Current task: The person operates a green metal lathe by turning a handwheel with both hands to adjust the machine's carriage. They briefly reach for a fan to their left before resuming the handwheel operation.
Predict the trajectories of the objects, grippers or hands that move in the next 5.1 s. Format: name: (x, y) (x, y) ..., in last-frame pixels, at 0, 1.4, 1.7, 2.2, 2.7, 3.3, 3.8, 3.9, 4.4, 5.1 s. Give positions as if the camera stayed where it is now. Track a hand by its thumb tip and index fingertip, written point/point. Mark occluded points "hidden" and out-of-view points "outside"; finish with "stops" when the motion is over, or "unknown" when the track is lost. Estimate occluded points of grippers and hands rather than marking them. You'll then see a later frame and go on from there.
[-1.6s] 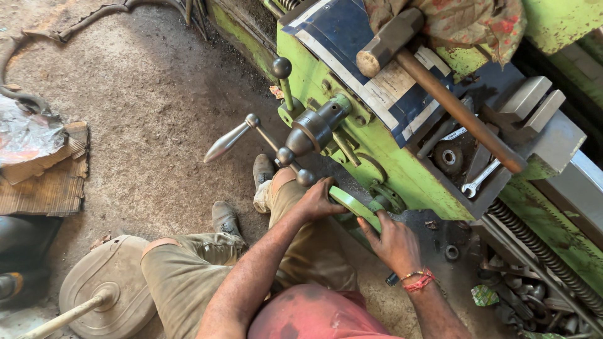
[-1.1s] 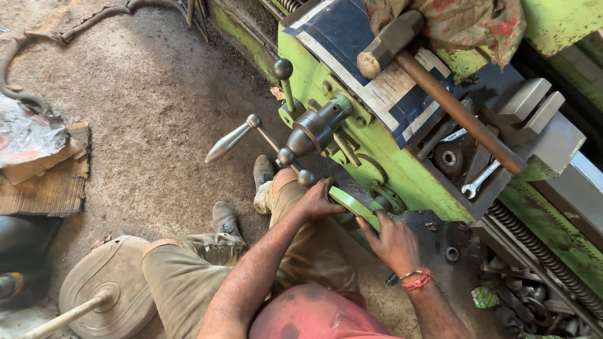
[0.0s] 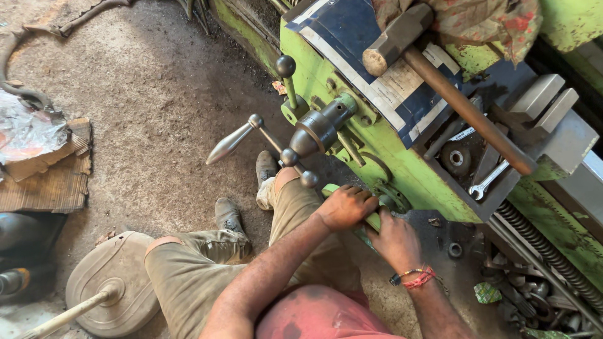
green lathe handwheel: (361, 218) (374, 233) stops
left hand: (366, 210)/(369, 203) (359, 215)/(363, 203) (358, 215)/(364, 202) (359, 212)/(363, 201) (358, 212)/(363, 198) (358, 211)/(361, 199) (359, 211)/(360, 198) (359, 210)/(360, 197) (359, 208)/(358, 198) (353, 209)/(356, 197)
right hand: (364, 228)/(381, 217) (398, 260)/(403, 244) (397, 261)/(402, 244) (396, 257)/(401, 245) (396, 256)/(401, 243) (395, 257)/(402, 243) (394, 256)/(402, 242) stops

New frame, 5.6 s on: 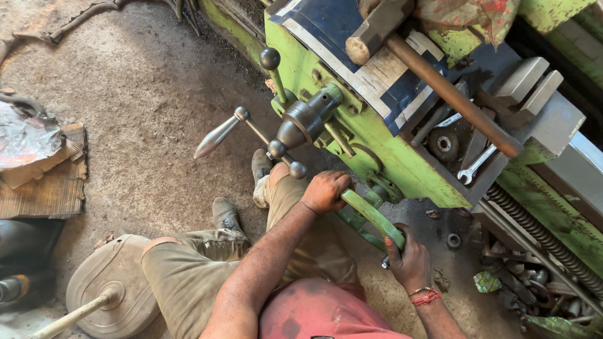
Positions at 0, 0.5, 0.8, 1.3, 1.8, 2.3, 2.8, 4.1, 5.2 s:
green lathe handwheel: (366, 217) (365, 217) (366, 218) (361, 215) (360, 215) (359, 214) (358, 213) (356, 212) (353, 210)
left hand: (344, 198)/(348, 187) (347, 195)/(346, 185) (343, 200)/(344, 183) (338, 192)/(335, 182) (342, 188)/(334, 182) (341, 188)/(334, 182) stops
right hand: (387, 238)/(394, 227) (386, 237)/(393, 227) (383, 236)/(393, 225) (377, 233)/(389, 224) (377, 234)/(387, 226) (376, 233)/(388, 224) (374, 232)/(386, 225) (372, 231)/(386, 225) (369, 228)/(385, 222)

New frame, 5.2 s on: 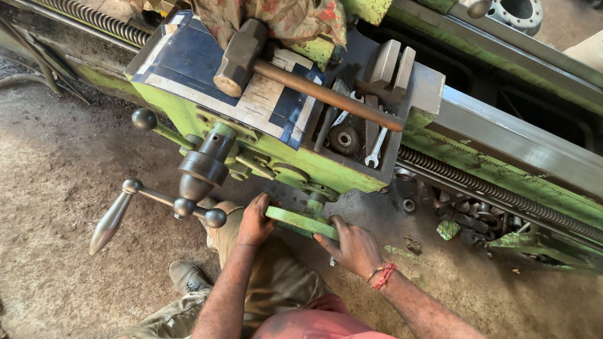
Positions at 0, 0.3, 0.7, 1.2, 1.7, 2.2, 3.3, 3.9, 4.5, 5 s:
left hand: (279, 207)/(271, 205) (279, 206)/(271, 205) (279, 206)/(271, 205) (278, 209)/(269, 204) (301, 223)/(301, 211) (296, 221)/(294, 207) (292, 220)/(289, 205) (291, 218)/(288, 204) (290, 219)/(287, 205) (291, 214)/(284, 208)
right hand: (317, 238)/(334, 223) (316, 238)/(334, 223) (316, 237)/(334, 223) (315, 236)/(332, 224) (312, 236)/(331, 222) (321, 240)/(329, 211) (317, 238)/(323, 218) stops

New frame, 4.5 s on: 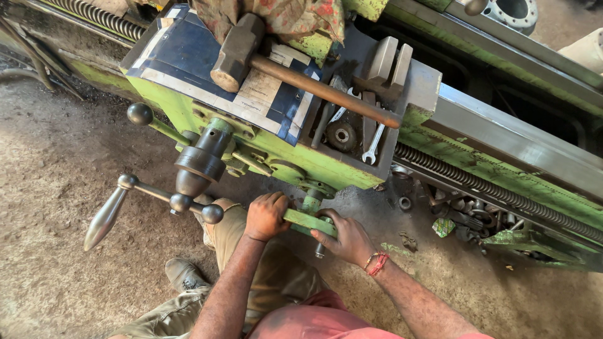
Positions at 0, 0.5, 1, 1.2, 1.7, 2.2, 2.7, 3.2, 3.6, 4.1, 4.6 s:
right hand: (312, 233)/(320, 215) (310, 234)/(319, 214) (309, 233)/(318, 214) (308, 234)/(317, 214) (307, 233)/(316, 214) (306, 233)/(317, 213) (306, 233)/(317, 213) (304, 232)/(316, 212) stops

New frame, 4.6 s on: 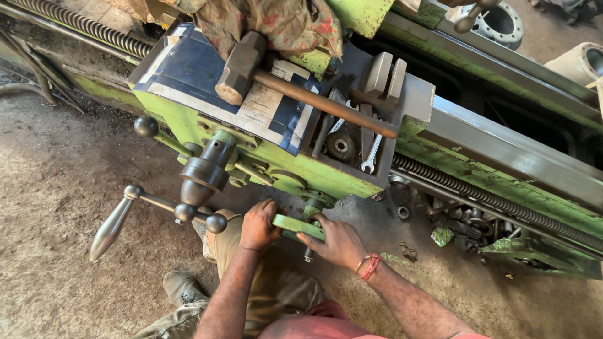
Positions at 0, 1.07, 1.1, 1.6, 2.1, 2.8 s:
green lathe handwheel: (291, 227) (291, 227) (290, 227) (289, 227) (288, 227) (307, 222)
left hand: (282, 216)/(275, 212) (280, 217)/(274, 211) (280, 217)/(274, 211) (279, 220)/(273, 213) (281, 218)/(273, 213) (288, 222)/(286, 199)
right hand: (299, 238)/(313, 219) (297, 236)/(310, 218) (297, 236)/(310, 218) (295, 237)/(307, 218) (293, 237)/(307, 218) (312, 222)/(317, 204)

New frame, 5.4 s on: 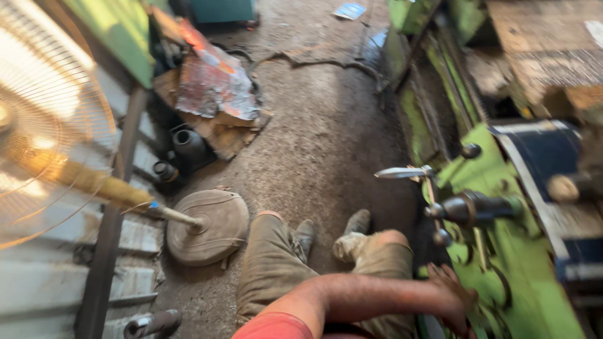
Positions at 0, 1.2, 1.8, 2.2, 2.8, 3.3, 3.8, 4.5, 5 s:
green lathe handwheel: (443, 315) (477, 338) (463, 330) stops
left hand: (461, 337)/(469, 296) outside/(481, 308) (461, 335)/(472, 299) stops
right hand: (460, 306)/(470, 314) outside outside outside outside outside outside outside outside

